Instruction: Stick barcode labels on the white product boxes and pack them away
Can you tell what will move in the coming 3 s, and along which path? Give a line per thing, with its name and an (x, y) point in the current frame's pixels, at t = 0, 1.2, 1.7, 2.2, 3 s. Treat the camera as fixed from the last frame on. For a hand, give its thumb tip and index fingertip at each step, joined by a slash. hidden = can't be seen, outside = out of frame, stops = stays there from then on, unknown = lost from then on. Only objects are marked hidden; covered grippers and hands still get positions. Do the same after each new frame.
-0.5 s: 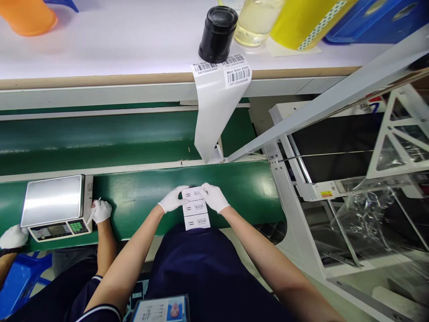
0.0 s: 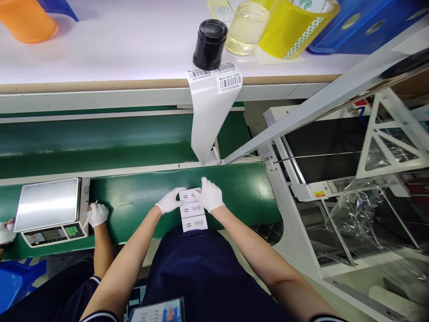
white product box: (190, 197) (231, 226) (181, 229) outside hidden
pair of white product boxes: (194, 216) (193, 216) (199, 201) (208, 218) outside
left hand: (184, 203)/(186, 189) (197, 186)/(188, 197) unknown
right hand: (192, 188)/(199, 182) (210, 204)/(200, 209) (196, 209)/(204, 202) (210, 206)/(204, 214) unknown

